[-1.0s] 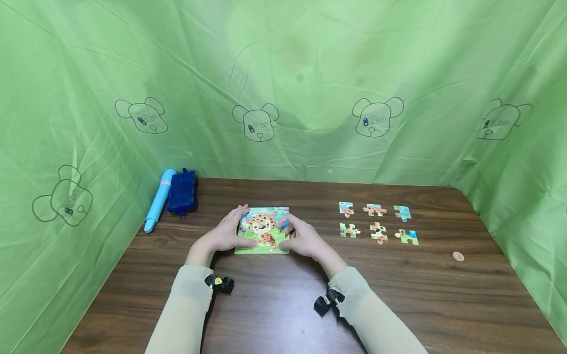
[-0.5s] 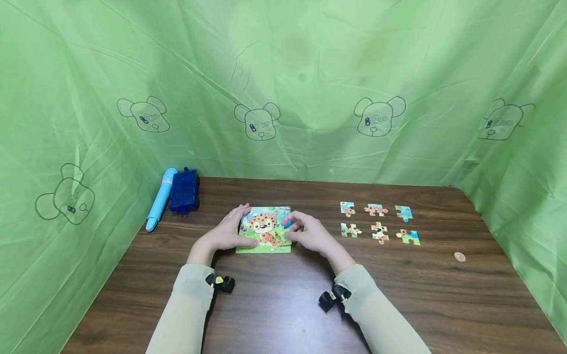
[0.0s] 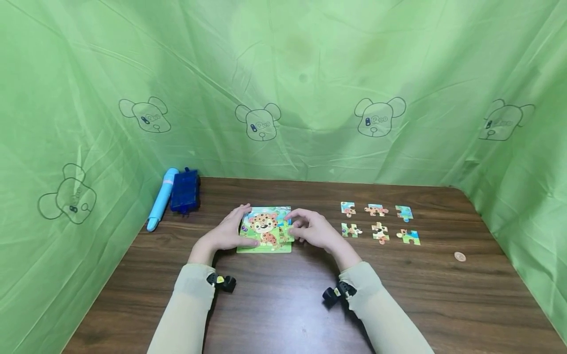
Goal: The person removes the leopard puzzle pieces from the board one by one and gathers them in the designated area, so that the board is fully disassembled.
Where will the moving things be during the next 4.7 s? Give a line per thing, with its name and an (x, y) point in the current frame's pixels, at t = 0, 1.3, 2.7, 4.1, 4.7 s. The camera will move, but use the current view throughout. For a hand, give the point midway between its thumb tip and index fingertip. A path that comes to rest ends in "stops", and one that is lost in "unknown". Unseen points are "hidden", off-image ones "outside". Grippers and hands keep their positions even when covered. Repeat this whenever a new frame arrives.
green corner puzzle piece with orange spot: (285, 234) (388, 238) (419, 264) stops
right hand: (284, 227) (392, 234) (425, 264) (313, 231) (266, 238)

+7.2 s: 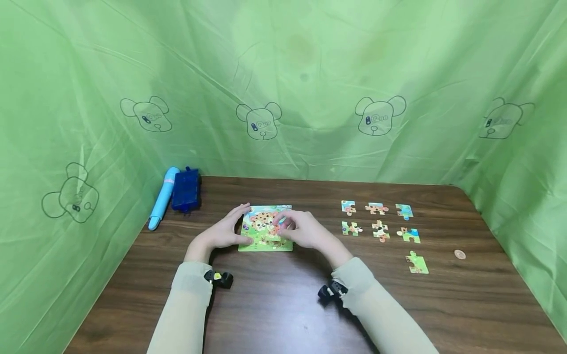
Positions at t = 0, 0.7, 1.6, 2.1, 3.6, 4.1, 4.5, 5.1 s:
leopard body puzzle piece: (273, 235) (325, 229) (385, 246) (387, 254) stops
right hand: (275, 231) (329, 227) (391, 245) (392, 252) (388, 249) (360, 236) (308, 229) (260, 235)

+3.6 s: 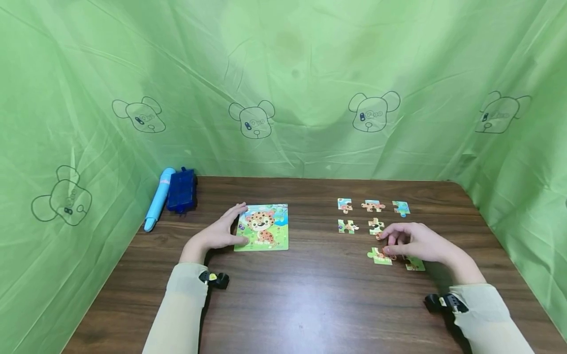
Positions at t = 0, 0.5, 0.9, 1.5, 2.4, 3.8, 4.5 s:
green grass corner puzzle piece: (243, 246) (243, 246) (243, 246) (243, 246) (248, 238) (251, 235) (274, 226)
right hand: (384, 247) (355, 235) (303, 228) (255, 234) (251, 240) (256, 234) (280, 224)

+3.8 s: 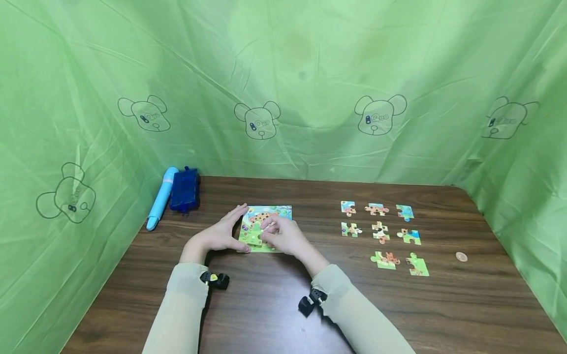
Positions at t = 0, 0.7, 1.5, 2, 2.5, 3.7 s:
green grass corner puzzle piece: (254, 236) (278, 228) (335, 232) (347, 241) (351, 251) (352, 254)
right hand: (259, 235) (284, 225) (341, 230) (355, 241) (357, 249) (356, 254)

